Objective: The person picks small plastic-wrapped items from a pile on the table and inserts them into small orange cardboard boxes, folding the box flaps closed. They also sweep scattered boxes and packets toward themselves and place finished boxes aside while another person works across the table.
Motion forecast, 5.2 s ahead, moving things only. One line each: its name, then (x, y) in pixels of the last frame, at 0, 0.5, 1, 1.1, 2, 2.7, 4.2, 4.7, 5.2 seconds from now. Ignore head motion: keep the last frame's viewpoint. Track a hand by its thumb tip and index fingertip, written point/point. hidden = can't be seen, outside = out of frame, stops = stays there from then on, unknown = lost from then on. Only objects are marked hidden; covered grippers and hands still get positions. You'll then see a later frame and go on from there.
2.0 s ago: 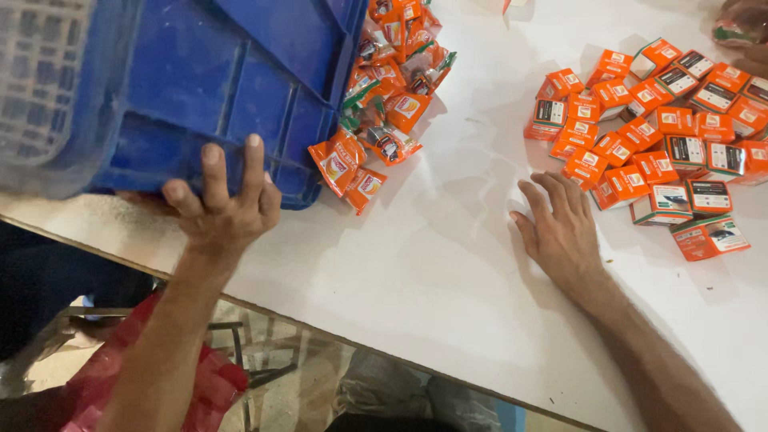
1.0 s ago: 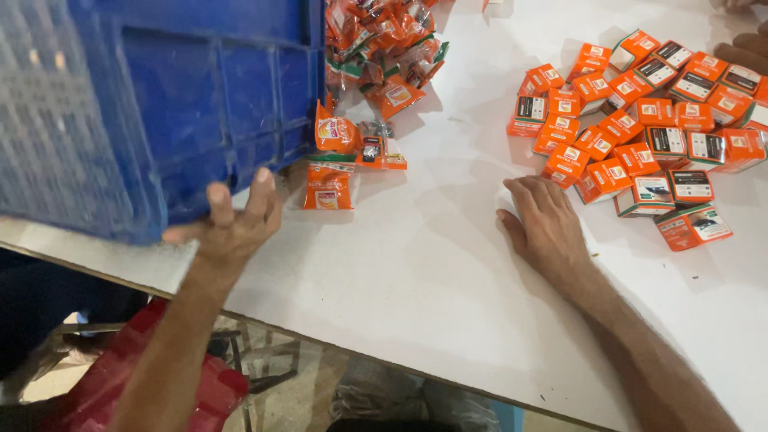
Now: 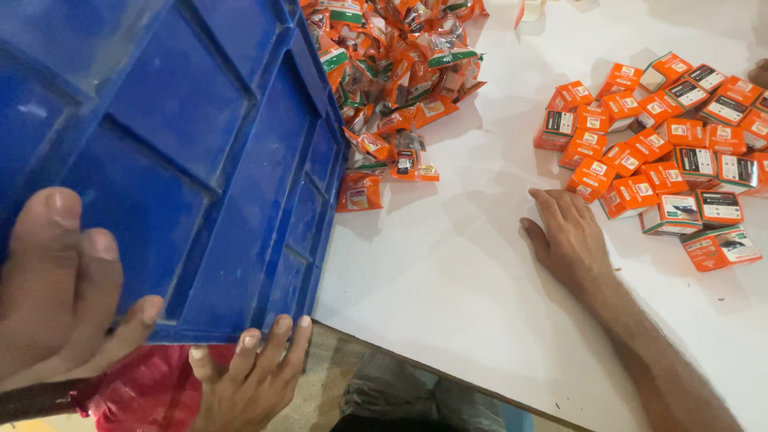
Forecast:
blue plastic crate: (168, 168) (77, 98) (77, 98) (77, 98) hidden hidden hidden hidden hidden
pile of orange plastic packets: (396, 78) (396, 78) (396, 78) (396, 78) (396, 78) (396, 78) (337, 73) (328, 58) (326, 62)
left hand: (301, 347)/(302, 318) (252, 296)/(216, 260) (250, 231)/(210, 177) (263, 224)/(222, 169) (117, 255)/(40, 197) (17, 219)/outside (422, 35)/outside (356, 106)/(364, 42) (263, 60)/outside
right hand: (524, 223)/(535, 191) (525, 223)/(535, 193) (526, 224)/(536, 193) (526, 224)/(537, 193) (522, 226)/(533, 195) (522, 226)/(531, 198) (499, 279)/(494, 258) (502, 295)/(512, 260) unknown

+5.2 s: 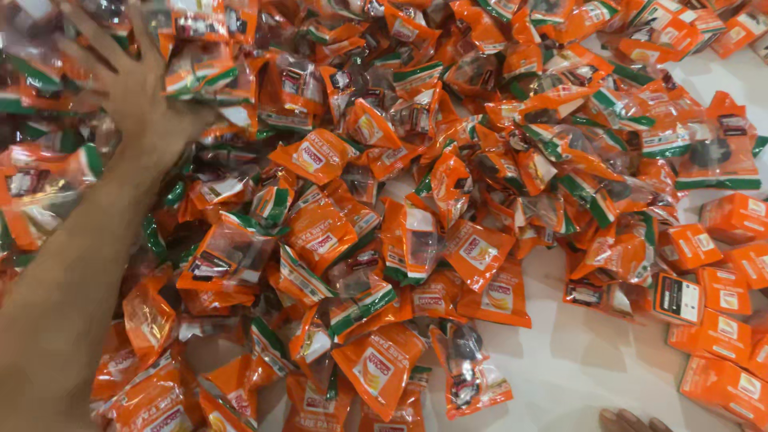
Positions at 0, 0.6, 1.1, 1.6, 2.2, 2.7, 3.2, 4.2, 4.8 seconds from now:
pile of orange plastic packets: (336, 192) (361, 170) (311, 164) (296, 151) (330, 135) (342, 148) (295, 164) (314, 159) (315, 254)
left hand: (227, 118)/outside (260, 37)/(253, 13) (250, 184)/(242, 148) (232, 273)/(165, 198) (239, 203)/(214, 180) (644, 182)/(668, 110) (501, 114)/(462, 47) (227, 209)/(156, 173) outside

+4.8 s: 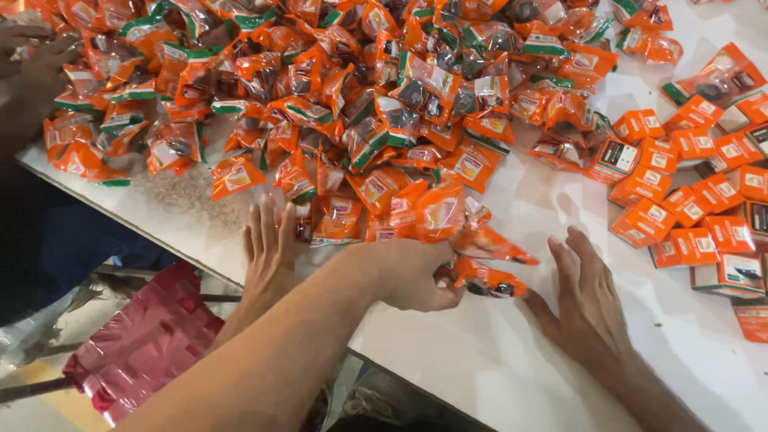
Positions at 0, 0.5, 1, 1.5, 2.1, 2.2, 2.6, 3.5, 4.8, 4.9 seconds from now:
orange plastic-wrapped packet: hidden (527, 331) (499, 285) (483, 249) stops
pile of orange plastic packets: (348, 96) (358, 103) (344, 93) (357, 68) (357, 68) (357, 68) (337, 58) (370, 91) stops
left hand: (444, 293)/(428, 276) (420, 205)/(366, 124) (482, 252)/(462, 176) (366, 167)/(371, 136) (198, 51)/(163, 20) (296, 105)/(265, 74) (327, 126)/(295, 97) (346, 154)/(321, 110) (516, 305)/(539, 289) (528, 301)/(552, 286)
right hand: (526, 295)/(558, 238) (544, 293)/(605, 229) (506, 290)/(557, 224) (518, 250)/(573, 191) (514, 302)/(542, 250) (513, 303)/(538, 252) (513, 305)/(534, 258) (508, 310)/(527, 264) (737, 29)/outside (718, 29)/outside

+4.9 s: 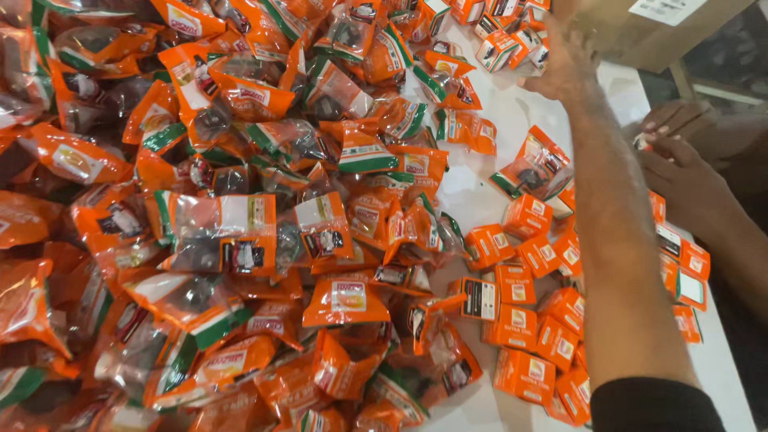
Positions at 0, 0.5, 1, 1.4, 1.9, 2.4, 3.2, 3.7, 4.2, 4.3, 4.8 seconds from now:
small orange cardboard box: hidden hidden hidden (522, 7) (530, 181) outside outside outside outside outside outside
left hand: (429, 412)/(447, 392) (472, 350)/(486, 331) (498, 280)/(508, 261) outside outside outside/(378, 387) outside outside/(405, 426) outside outside outside
right hand: (511, 86)/outside (490, 150)/(485, 88) (559, 132)/(562, 101) outside (503, 225)/(515, 149) outside outside outside outside outside outside

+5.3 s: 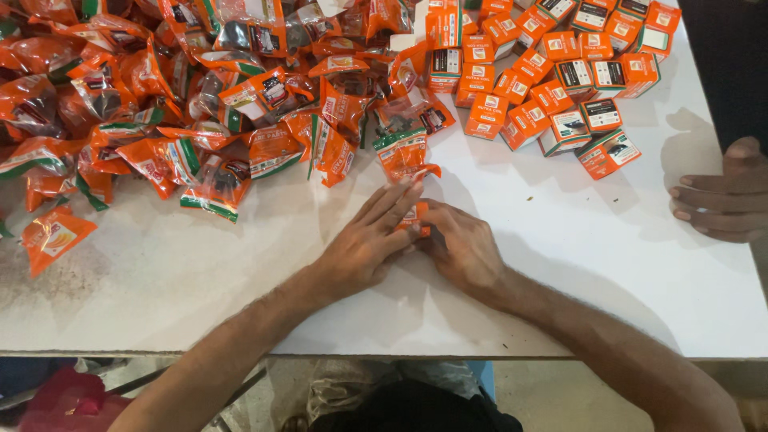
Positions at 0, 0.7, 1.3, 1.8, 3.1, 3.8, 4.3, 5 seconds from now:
small orange cardboard box: (415, 218) (586, 75) stops
small orange cardboard box: hidden (491, 30) (447, 178) (431, 211) (422, 212) (426, 215) (425, 214) (430, 211)
orange plastic-wrapped packet: (404, 156) (404, 156) (412, 168) (434, 221) (421, 210) hidden hidden hidden
left hand: (408, 248)/(419, 229) (482, 53)/(487, 5) (415, 178)/(422, 150) (426, 236)/(432, 207) (416, 201)/(417, 180) (419, 231)/(418, 220) (417, 246)/(425, 227) (418, 238)/(420, 216)
right hand: (421, 243)/(426, 221) (506, 158)/(537, 115) (451, 209)/(465, 173) (436, 238)/(440, 200) (429, 239)/(432, 210) (431, 236)/(439, 205) (434, 240)/(435, 229) (435, 235)/(429, 216)

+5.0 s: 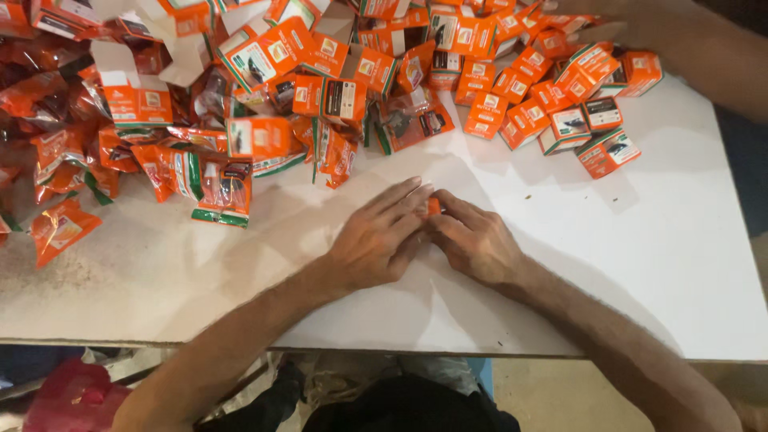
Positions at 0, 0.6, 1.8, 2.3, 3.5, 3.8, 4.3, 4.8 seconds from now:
small orange cardboard box: (431, 208) (551, 173) stops
small orange cardboard box: hidden (421, 215) (425, 209) (422, 206) (422, 214) (424, 198) (495, 165) (495, 165)
small orange cardboard box: hidden hidden (322, 179) (322, 179) (322, 179) (322, 179) (438, 199) (429, 199)
orange plastic-wrapped packet: hidden (387, 210) (430, 217) (424, 207) hidden hidden hidden hidden
orange and clear plastic packet: (412, 121) (412, 121) (412, 121) (412, 121) (412, 121) (412, 121) (412, 121) (409, 149)
left hand: (417, 235)/(420, 213) (404, 206)/(405, 185) (413, 227)/(421, 197) (421, 202)/(419, 191) (418, 231)/(423, 217) (394, 236)/(402, 212) (405, 174)/(421, 148) (384, 173)/(397, 154)
right hand: (435, 232)/(428, 213) (428, 239)/(434, 183) (435, 239)/(434, 191) (428, 238)/(447, 185) (429, 233)/(436, 200) (436, 220)/(434, 203) (426, 228)/(430, 178) (432, 229)/(434, 188)

